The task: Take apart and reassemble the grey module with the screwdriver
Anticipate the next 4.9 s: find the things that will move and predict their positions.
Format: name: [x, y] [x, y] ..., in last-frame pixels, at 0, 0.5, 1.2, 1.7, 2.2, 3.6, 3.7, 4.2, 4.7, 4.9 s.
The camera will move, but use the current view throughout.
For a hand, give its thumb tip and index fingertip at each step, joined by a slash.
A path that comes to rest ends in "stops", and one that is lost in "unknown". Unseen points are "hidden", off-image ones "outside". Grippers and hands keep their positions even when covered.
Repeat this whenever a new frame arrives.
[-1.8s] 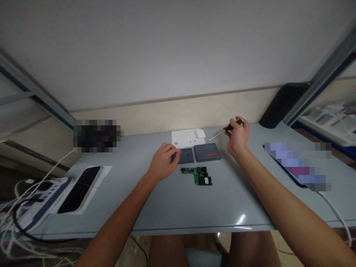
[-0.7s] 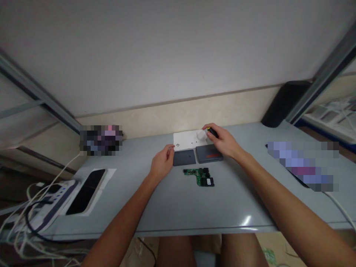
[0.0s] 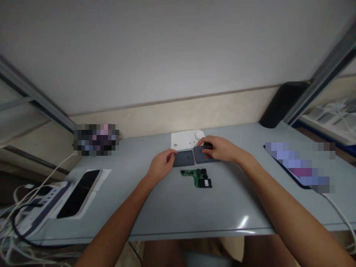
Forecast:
black and yellow screwdriver: [208, 145] [210, 144] [212, 145] [211, 146] [210, 154] [199, 157] [198, 157] [199, 156] [224, 133] [225, 133]
green circuit board: [198, 177] [198, 177] [198, 177] [198, 177] [198, 177] [188, 158] [188, 158] [188, 158] [189, 161] [191, 160]
left hand: [172, 154]/[177, 155] [173, 155]/[177, 155] [173, 156]/[178, 155] [173, 156]/[178, 155] [173, 156]/[178, 156] [169, 155]/[173, 154] [170, 156]/[174, 155] [172, 156]/[176, 157] [183, 157]/[184, 152] [192, 166]/[193, 154]
right hand: [204, 151]/[198, 148] [206, 151]/[200, 148] [210, 152]/[202, 149] [210, 153]/[201, 150] [207, 160]/[200, 158] [196, 165]/[187, 156] [195, 165]/[187, 155] [195, 165]/[187, 156] [212, 127]/[207, 129] [228, 116]/[220, 121]

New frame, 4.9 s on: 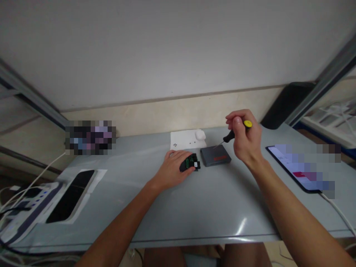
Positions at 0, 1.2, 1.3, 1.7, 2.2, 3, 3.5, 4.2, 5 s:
black and yellow screwdriver: [231, 136] [209, 136] [211, 137] [207, 141] [206, 144] [203, 143] [202, 145] [202, 146] [196, 150]
left hand: [193, 168]/[194, 156] [194, 169]/[194, 156] [193, 166]/[192, 154] [184, 156]/[185, 155] [183, 156]/[185, 155] [186, 159]/[188, 159] [192, 168]/[193, 155] [193, 169]/[194, 157] [193, 169]/[193, 160]
right hand: [235, 117]/[226, 122] [210, 127]/[209, 135] [213, 124]/[211, 135] [211, 124]/[207, 137] [207, 128]/[205, 140] [203, 132]/[204, 137] [200, 134]/[203, 139] [199, 136]/[202, 140] [184, 144]/[188, 148]

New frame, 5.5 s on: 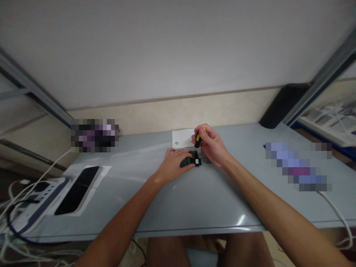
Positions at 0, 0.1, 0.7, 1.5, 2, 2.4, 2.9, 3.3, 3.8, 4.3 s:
right hand: [201, 126]/[199, 132] [198, 129]/[204, 133] [197, 133]/[204, 135] [209, 121]/[199, 126] [203, 120]/[196, 127] [199, 127]/[201, 129] [203, 124]/[201, 129] [209, 119]/[200, 125] [207, 120]/[198, 125] [208, 117]/[199, 124]

